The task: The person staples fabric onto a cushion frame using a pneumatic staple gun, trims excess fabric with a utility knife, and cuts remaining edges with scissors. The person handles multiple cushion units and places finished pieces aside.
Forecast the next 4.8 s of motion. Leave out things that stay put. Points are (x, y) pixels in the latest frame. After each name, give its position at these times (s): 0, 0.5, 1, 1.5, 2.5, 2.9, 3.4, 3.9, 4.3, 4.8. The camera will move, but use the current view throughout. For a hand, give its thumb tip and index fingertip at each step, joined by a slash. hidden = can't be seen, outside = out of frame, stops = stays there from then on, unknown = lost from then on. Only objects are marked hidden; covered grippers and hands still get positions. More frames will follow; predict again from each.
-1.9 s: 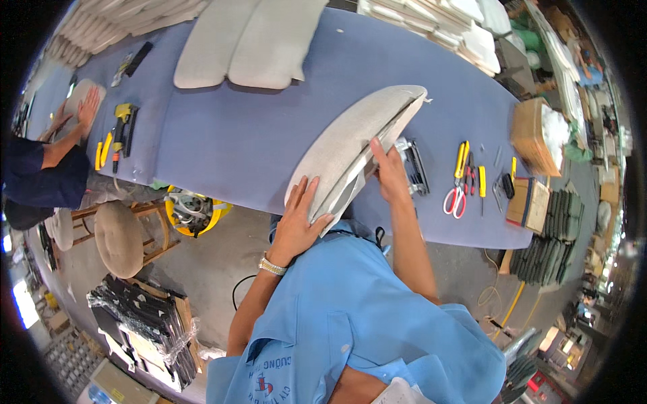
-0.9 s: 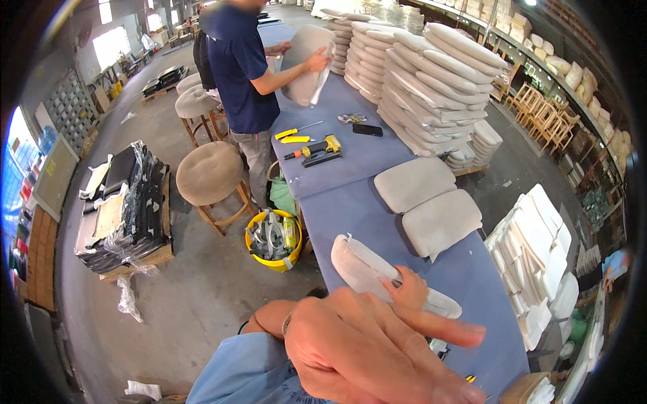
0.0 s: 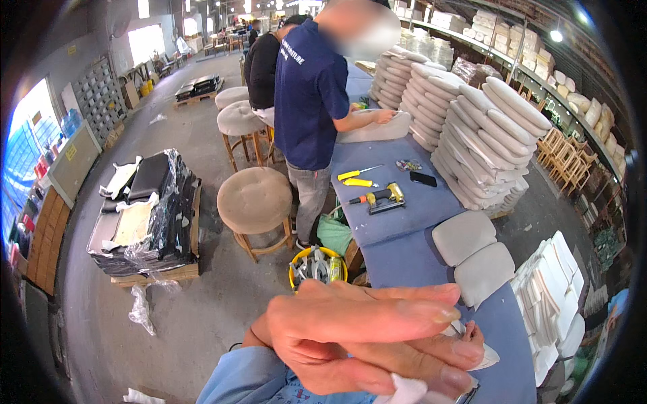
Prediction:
grey fabric-covered cushion: (479, 353) (439, 341) (445, 358) (450, 339) (469, 342) (491, 346) (485, 347) stops
yellow and black utility knife: outside outside outside outside (506, 397) (520, 357) (515, 343) (514, 339) stops
left hand: outside/(446, 302) (325, 383)/(426, 265) (417, 361)/(450, 340) (459, 336)/(464, 320) (493, 305)/(493, 298) (509, 317)/(511, 309) (504, 321)/(503, 314) (501, 316)/(498, 317) stops
right hand: (470, 321)/(467, 325) (457, 343)/(459, 345) (465, 357)/(462, 353) outside (511, 392)/(511, 389) (521, 351)/(523, 346) (514, 333)/(517, 330) (513, 331)/(517, 327) stops

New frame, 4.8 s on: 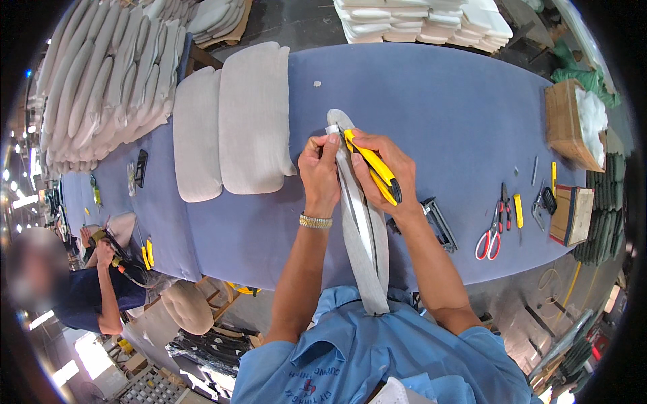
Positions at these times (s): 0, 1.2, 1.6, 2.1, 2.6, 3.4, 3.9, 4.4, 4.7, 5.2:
grey fabric-covered cushion: (362, 217) (375, 221) (368, 214) (362, 207) (376, 205) (374, 204) (380, 224) (372, 206) (387, 216) (375, 219)
yellow and black utility knife: (373, 168) (414, 239) (418, 228) (411, 222) (424, 212) (425, 274) (427, 282) (425, 282) (438, 278) (429, 280)
thin grey fabric strip: hidden hidden hidden hidden hidden hidden (410, 195) (401, 209) (424, 228) (411, 239)
left hand: (332, 136)/(334, 140) (365, 168)/(360, 175) (375, 173)/(351, 177) (379, 163)/(352, 165) (396, 161)/(379, 163) (390, 148)/(368, 160) (413, 201)/(381, 207) (401, 223)/(380, 221) (403, 262)/(397, 253) (384, 299)/(390, 291)
right hand: (358, 155)/(359, 141) (400, 228)/(404, 216) (402, 216)/(407, 203) (397, 209)/(403, 197) (411, 203)/(415, 191) (413, 267)/(419, 254) (415, 274)/(421, 261) (414, 274)/(421, 263) (425, 272)/(431, 260) (418, 274)/(424, 262)

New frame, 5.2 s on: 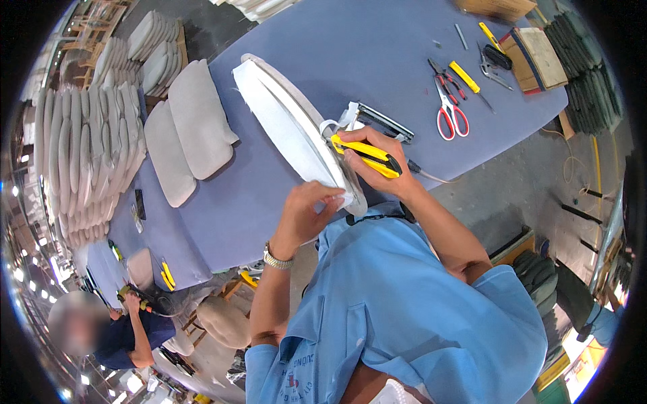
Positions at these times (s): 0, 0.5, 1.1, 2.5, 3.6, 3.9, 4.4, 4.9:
grey fabric-covered cushion: (298, 131) (289, 133) (304, 131) (308, 134) (276, 158) stops
yellow and black utility knife: (366, 156) (351, 176) (368, 159) (397, 218) (398, 104) stops
thin grey fabric strip: (329, 127) (326, 122) (321, 113) (308, 121) (335, 197) (317, 224) (308, 237) (245, 286)
left hand: (339, 200)/(339, 188) (322, 135)/(299, 137) (317, 119)/(312, 136) (288, 108)/(291, 124) (331, 195)/(327, 195) (286, 235)/(297, 238) (299, 247)/(308, 248) (274, 313)/(277, 310)
right hand: (349, 153)/(346, 138) (337, 174)/(331, 158) (351, 156)/(349, 141) (379, 214)/(378, 201) (326, 214)/(307, 196) (333, 223)/(336, 226) (310, 237)/(317, 237) (241, 282)/(240, 270)

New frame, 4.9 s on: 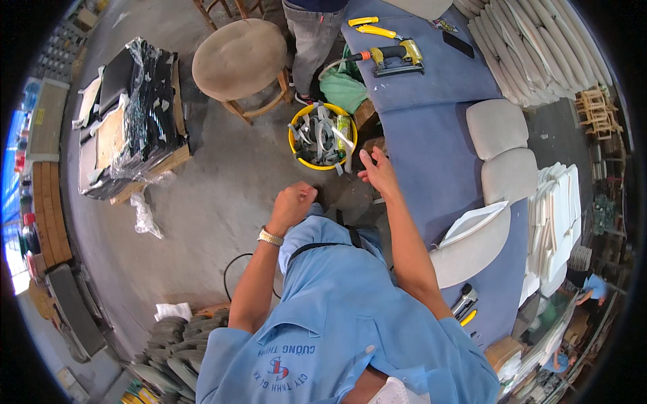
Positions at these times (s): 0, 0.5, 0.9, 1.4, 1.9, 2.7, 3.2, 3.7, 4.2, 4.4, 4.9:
grey fabric-covered cushion: (470, 245) (470, 245) (453, 242) (454, 231) (528, 222) (506, 150) (499, 148) (483, 165) (425, 207) (410, 193) (438, 175)
left hand: (316, 193)/(312, 191) (335, 176)/(331, 173) (412, 170)/(409, 165) (456, 202)/(443, 203) (482, 189)/(483, 174) (385, 183)/(376, 175) (401, 190)/(393, 182) (400, 200)/(396, 196) (373, 191)/(372, 194) (359, 184)/(357, 186) (442, 187)/(436, 176)
right hand: (364, 154)/(370, 149) (435, 260)/(434, 255) (442, 278)/(439, 282) (462, 270)/(450, 259) (524, 252)/(526, 253) (504, 150)/(516, 148) (521, 190)/(519, 197) (477, 207)/(478, 206) (370, 252)/(372, 250) (401, 271)/(404, 266) (444, 287)/(456, 283)

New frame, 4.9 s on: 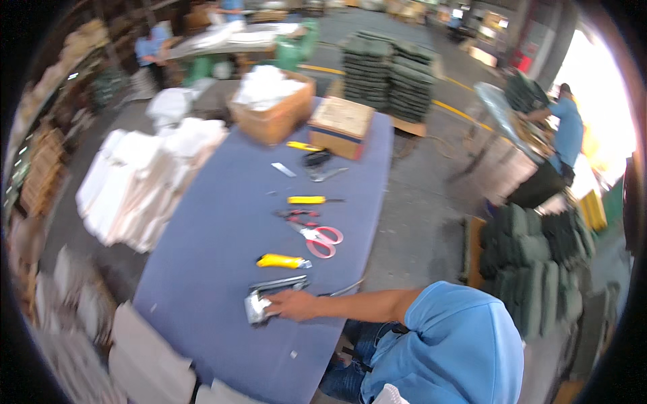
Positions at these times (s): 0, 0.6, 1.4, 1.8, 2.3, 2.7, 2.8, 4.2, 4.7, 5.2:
grey fabric-covered cushion: (224, 396) (271, 375) (259, 391) (266, 395) (256, 383) (255, 367) (256, 367) (286, 368) (292, 374) (287, 389)
silver pneumatic staple gun: (275, 299) (265, 267) stops
left hand: (230, 402)/outside (211, 371)/(211, 381) (219, 360)/(217, 362) (205, 370)/(200, 370) outside outside outside (316, 340)/(307, 331) (293, 326)/(282, 333) (302, 326)/(294, 317)
right hand: (281, 315)/(265, 310) (241, 346)/(231, 338) (272, 354)/(250, 341) (271, 352)/(250, 339) (251, 337)/(233, 327) (243, 305)/(229, 298) (244, 305)/(230, 299) (297, 294)/(282, 295) (312, 331)/(292, 320) (294, 307)/(287, 304)

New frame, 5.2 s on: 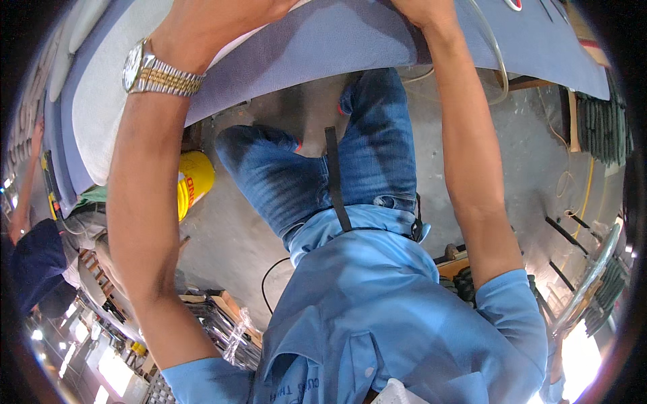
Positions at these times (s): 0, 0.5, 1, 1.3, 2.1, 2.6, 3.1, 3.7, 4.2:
grey fabric-covered cushion: (131, 71) (143, 66) (154, 50) (135, 19) (94, 6) outside outside outside (107, 6)
red and white scissors: (514, 4) (514, 4) (514, 4) (514, 4) (514, 4) (514, 4) (514, 4) outside outside

